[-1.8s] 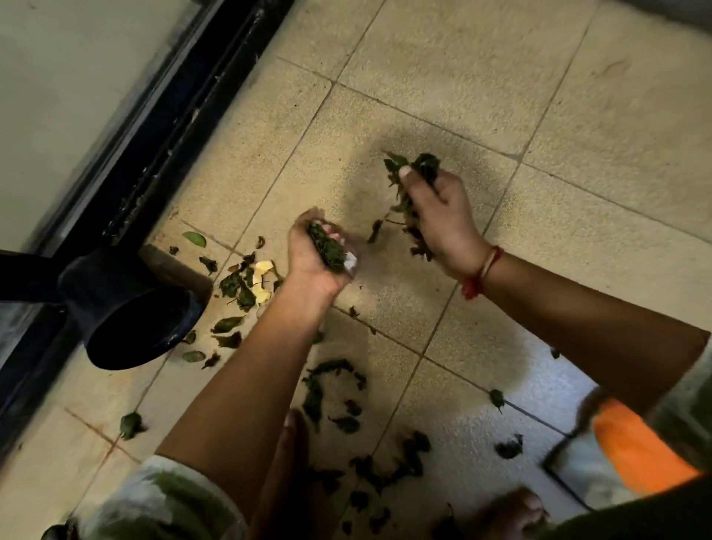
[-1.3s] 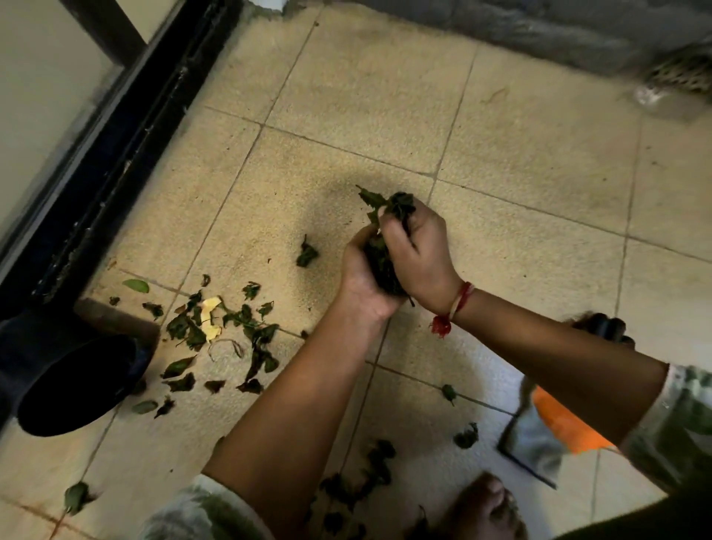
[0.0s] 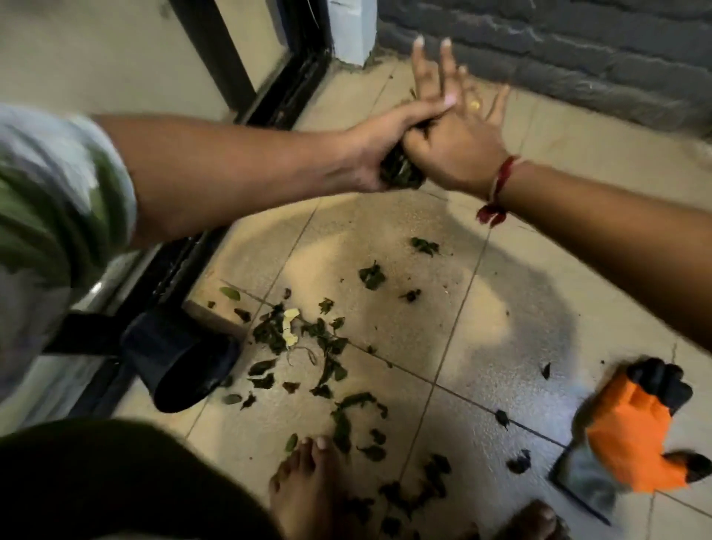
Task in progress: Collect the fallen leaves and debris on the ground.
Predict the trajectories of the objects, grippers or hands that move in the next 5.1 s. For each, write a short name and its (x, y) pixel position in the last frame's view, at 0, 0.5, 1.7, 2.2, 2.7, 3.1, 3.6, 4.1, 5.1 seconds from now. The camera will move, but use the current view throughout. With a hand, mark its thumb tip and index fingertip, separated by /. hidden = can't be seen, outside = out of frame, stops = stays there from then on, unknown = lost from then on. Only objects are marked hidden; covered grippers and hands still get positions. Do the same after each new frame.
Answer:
bunch of dark green leaves: (402, 167) (373, 239) (218, 235) (252, 245) (264, 243) (275, 249) (295, 254) (299, 264) (301, 267)
bunch of leaves with yellow scraps: (296, 334) (296, 334) (273, 344) (319, 319) (369, 294) (369, 294) (389, 287) (372, 292) (363, 260)
left hand: (381, 430)/(357, 412) (383, 198)/(403, 208) (198, 193)/(203, 213) (241, 206)/(239, 224) (252, 203)/(255, 221) (267, 208)/(268, 225) (289, 213)/(289, 230) (298, 224)/(299, 241) (298, 228)/(298, 244)
right hand: (400, 123)/(418, 45) (350, 200)/(378, 147) (246, 323)/(241, 314) (286, 357)/(279, 338) (282, 327)/(276, 305) (298, 375)/(302, 366) (393, 244)/(414, 228) (343, 345)/(357, 275) (363, 262)/(355, 253)

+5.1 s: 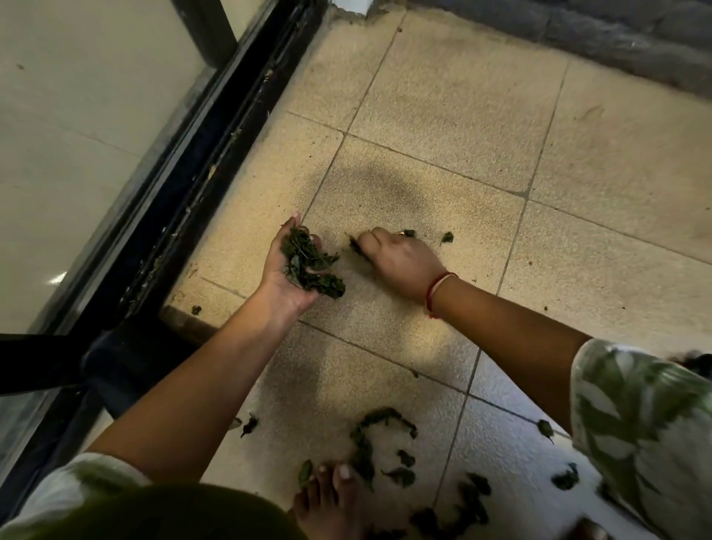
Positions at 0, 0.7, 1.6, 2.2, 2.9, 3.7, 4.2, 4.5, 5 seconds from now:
bunch of dark green leaves: (308, 263) (313, 266) (305, 266) (316, 262) (357, 166) hidden hidden hidden hidden
bunch of leaves with yellow scraps: (378, 251) (438, 231) (408, 254) (461, 245) (538, 20) hidden hidden hidden hidden
left hand: (302, 214)/(306, 235) (311, 218)/(311, 238) (302, 219)/(301, 240) (311, 215)/(310, 232) (362, 341)/(388, 353) unknown
right hand: (377, 253)/(368, 242) (450, 236)/(445, 223) (392, 258)/(410, 243) (470, 206)/(464, 219) outside unknown

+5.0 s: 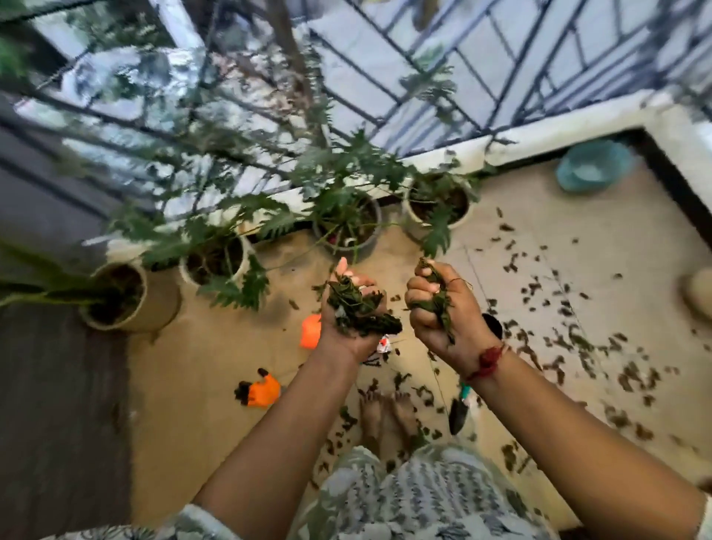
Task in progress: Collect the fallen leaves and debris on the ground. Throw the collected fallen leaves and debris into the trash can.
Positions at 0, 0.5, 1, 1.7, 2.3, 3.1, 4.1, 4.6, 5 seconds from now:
bunch of dark green leaves: (358, 308) (464, 318) (556, 324) outside outside outside outside outside hidden
bunch of leaves with yellow scraps: (437, 303) (551, 377) (662, 401) outside outside outside outside outside hidden
left hand: (346, 262)/(348, 286) (484, 292)/(500, 301) (602, 297)/(620, 315) outside outside outside outside outside outside
right hand: (421, 261)/(430, 277) (591, 342)/(597, 360) outside outside outside outside outside outside outside

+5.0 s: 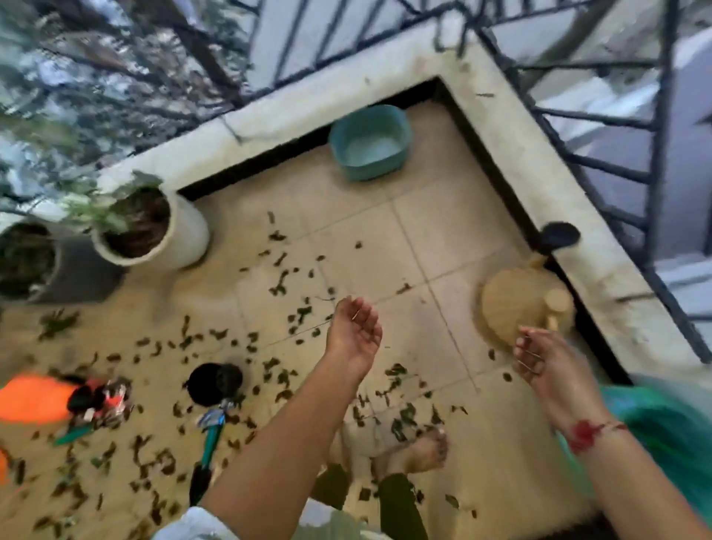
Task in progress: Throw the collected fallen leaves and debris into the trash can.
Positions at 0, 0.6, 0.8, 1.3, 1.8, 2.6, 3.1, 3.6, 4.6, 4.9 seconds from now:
left hand: (358, 297)/(366, 302) outside outside outside outside outside outside outside outside outside
right hand: (531, 335)/(524, 329) (88, 329)/(65, 337) outside outside outside outside outside outside outside outside

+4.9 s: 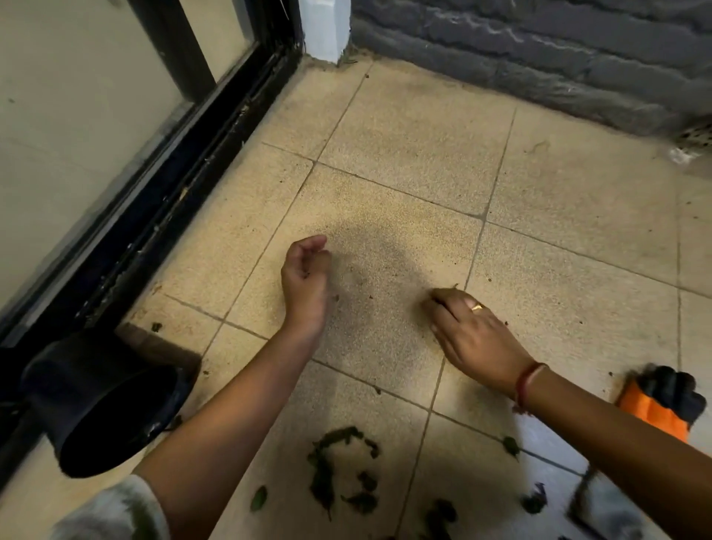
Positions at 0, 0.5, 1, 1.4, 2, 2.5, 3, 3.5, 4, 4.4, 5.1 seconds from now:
black plastic plant pot: (100, 401) (100, 401) (100, 401) (100, 401) (100, 401) (100, 401) (100, 401) (100, 401) (100, 401) (114, 365) (198, 238)
small handful of leaf bits: (434, 298) (448, 329) (391, 343) (379, 345) (282, 331) (228, 387) (178, 501) (182, 534) outside outside outside
left hand: (324, 253)/(324, 240) (389, 285)/(396, 279) (384, 308)/(403, 314) (366, 307)/(377, 307) (264, 304)/(269, 297) (226, 347)/(229, 344) (191, 437)/(185, 433) (204, 512)/(224, 473) outside (77, 531)/outside outside
right hand: (440, 322)/(432, 301) (447, 329)/(438, 329) (414, 340)/(408, 306) (533, 396)/(569, 383) (353, 351)/(357, 313) (309, 293)/(323, 253) (380, 372)/(369, 359) outside (120, 420)/(108, 363) (128, 324)/(109, 308) (116, 383)/(102, 342)

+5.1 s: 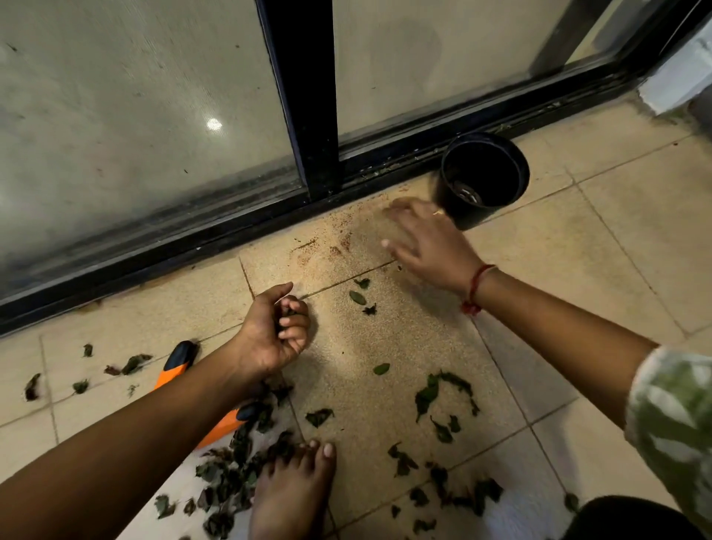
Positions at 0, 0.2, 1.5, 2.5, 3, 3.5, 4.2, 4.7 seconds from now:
small handful of leaf bits: (279, 321) (265, 320) (187, 391) (260, 325) (361, 298) (492, 322) (505, 383) (472, 369)
cluster of curled green leaves: (445, 403) (445, 403) (421, 425) (444, 398) (444, 398) (440, 402) (460, 476) (445, 473)
left hand: (296, 287)/(283, 304) (280, 286)/(270, 302) (197, 351)/(187, 361) (281, 293)/(264, 307) (383, 277)/(370, 284) (521, 309)/(515, 316) (528, 374)/(525, 383) (501, 356)/(491, 364)
right hand: (386, 234)/(388, 204) (357, 264)/(365, 229) (382, 446)/(357, 422) (286, 426)/(276, 400) (366, 404)/(368, 386) (430, 397)/(451, 362) (561, 516)/(599, 503) (414, 432)/(445, 419)

